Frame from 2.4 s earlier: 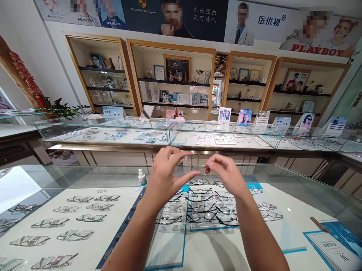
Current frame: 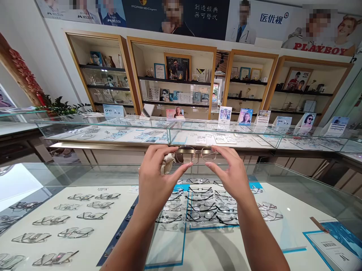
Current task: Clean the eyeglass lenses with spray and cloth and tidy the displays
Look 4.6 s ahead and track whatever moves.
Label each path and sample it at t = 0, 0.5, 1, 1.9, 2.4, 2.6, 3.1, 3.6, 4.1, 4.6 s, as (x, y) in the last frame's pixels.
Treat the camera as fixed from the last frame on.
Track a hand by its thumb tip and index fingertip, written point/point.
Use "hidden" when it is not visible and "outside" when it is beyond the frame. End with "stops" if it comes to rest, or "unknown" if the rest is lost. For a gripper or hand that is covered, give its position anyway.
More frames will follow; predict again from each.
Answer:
right hand: (207, 162)/(209, 148) (206, 162)/(208, 149) (207, 162)/(210, 149) (207, 162)/(210, 149) (208, 162)/(210, 148) (208, 161)/(211, 149) (209, 161)/(212, 147) (218, 156)/(217, 143) (224, 150)/(219, 146) (225, 151)/(220, 149)

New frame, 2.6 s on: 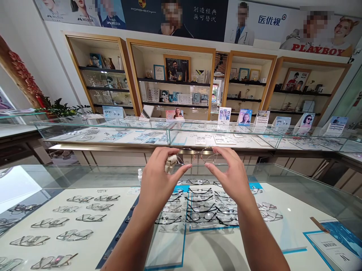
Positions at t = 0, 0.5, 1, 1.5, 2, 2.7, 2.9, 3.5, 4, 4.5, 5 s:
cream cleaning cloth: (171, 162) (172, 162) (170, 161) (169, 162) (170, 161) (174, 162) (173, 162) (184, 166) (181, 168) (174, 168) (171, 181)
thin silver-rimmed eyeglasses: (197, 155) (198, 154) (198, 151) (199, 149) (198, 152) (201, 152) (201, 152) (199, 160) (200, 161) (197, 159) (215, 155)
left hand: (188, 162)/(180, 153) (190, 162)/(182, 153) (187, 159)/(179, 147) (187, 159)/(178, 145) (188, 158)/(180, 146) (190, 160)/(183, 147) (189, 159)/(182, 147) (194, 168)/(195, 152) (196, 169)/(195, 154) (192, 170)/(187, 149) (188, 179)/(186, 164)
right hand: (208, 162)/(210, 149) (209, 162)/(211, 147) (217, 157)/(216, 143) (223, 150)/(218, 147) (224, 151)/(219, 150) (225, 151)/(214, 151) (224, 151)/(212, 152) (207, 165)/(205, 169) (208, 165)/(206, 170) (209, 166)/(207, 170) (223, 161)/(221, 162)

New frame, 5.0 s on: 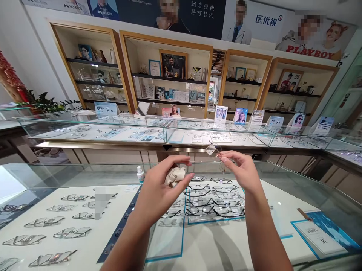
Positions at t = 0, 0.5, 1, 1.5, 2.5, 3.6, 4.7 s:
cream cleaning cloth: (175, 175) (185, 222) (181, 233) (182, 234) (183, 234) (184, 238) (184, 228)
thin silver-rimmed eyeglasses: (214, 152) (262, 188) (255, 197) (252, 194) hidden hidden hidden
thin dark-rimmed eyeglasses: hidden hidden hidden hidden (249, 182) (223, 187) (195, 204)
left hand: (190, 174)/(189, 160) (197, 220)/(194, 213) (186, 232)/(185, 233) (187, 233)/(186, 233) (186, 233)/(185, 234) (186, 239)/(187, 234) (189, 212)/(191, 205)
right hand: (221, 157)/(219, 159) (267, 183)/(264, 183) (259, 185)/(262, 193) (254, 184)/(258, 191) (253, 169)/(250, 170) (233, 175)/(234, 177) (204, 186)/(212, 196)

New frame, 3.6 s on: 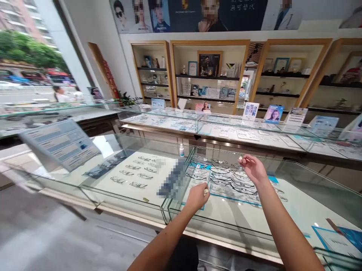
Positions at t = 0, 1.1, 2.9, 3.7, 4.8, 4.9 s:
thin dark-rimmed eyeglasses: (238, 163) (216, 171) (214, 177) (217, 181) stops
left hand: (207, 192)/(208, 190) (211, 175)/(213, 174) unknown
right hand: (247, 155)/(247, 157) (223, 161)/(229, 169) (217, 175)/(217, 176) (224, 179)/(225, 181) (231, 177)/(232, 178) (232, 175)/(233, 176)

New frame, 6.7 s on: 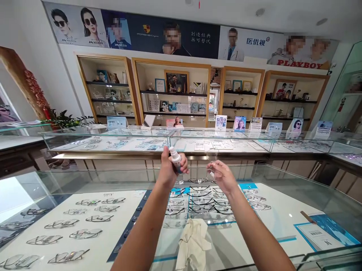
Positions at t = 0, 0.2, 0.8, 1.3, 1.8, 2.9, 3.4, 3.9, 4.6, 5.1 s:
thin dark-rimmed eyeglasses: (212, 165) (223, 154) (198, 162) (195, 164) (207, 157) (203, 175) (208, 183) (213, 180) (211, 178) (213, 180)
small white spray bottle: (176, 160) (171, 162) (186, 163) (189, 163) (197, 168) (121, 213) (121, 212) (128, 212) stops
left hand: (166, 146)/(179, 166) (161, 145)/(176, 172) (185, 155)/(187, 176) (189, 155)/(188, 175) (201, 162)/(193, 180) (128, 208)/(123, 215) (128, 205)/(120, 208) (139, 211)/(114, 201) (190, 241)/(187, 234) (185, 238)/(182, 242)
right hand: (214, 164)/(214, 166) (225, 155)/(225, 155) (200, 165)/(200, 169) (197, 166)/(198, 170) (208, 156)/(207, 158) (207, 177)/(207, 178) (212, 186)/(211, 186) (217, 184)/(215, 184) stops

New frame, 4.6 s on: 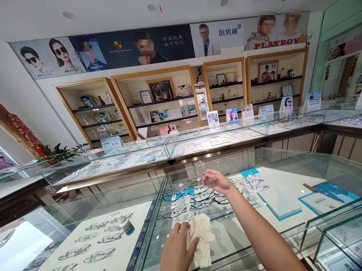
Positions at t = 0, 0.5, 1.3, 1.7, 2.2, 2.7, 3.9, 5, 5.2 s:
cream cleaning cloth: (199, 238) (201, 242) (190, 176) (189, 182) (187, 185) (184, 188) (189, 186) stops
thin dark-rimmed eyeglasses: (201, 172) (204, 174) (199, 175) (195, 181) (193, 184) (190, 190) stops
left hand: (193, 237)/(191, 231) (189, 235)/(187, 239) (181, 175)/(185, 166) (187, 186)/(189, 174) (186, 182)/(186, 176) (186, 182)/(185, 183) (190, 182)/(191, 180) (189, 182)/(191, 182) (186, 180)/(191, 184)
right hand: (206, 175)/(206, 176) (207, 177)/(206, 177) (203, 176)/(204, 178) (199, 181)/(200, 184) (195, 184)/(197, 187) (191, 190)/(194, 193) stops

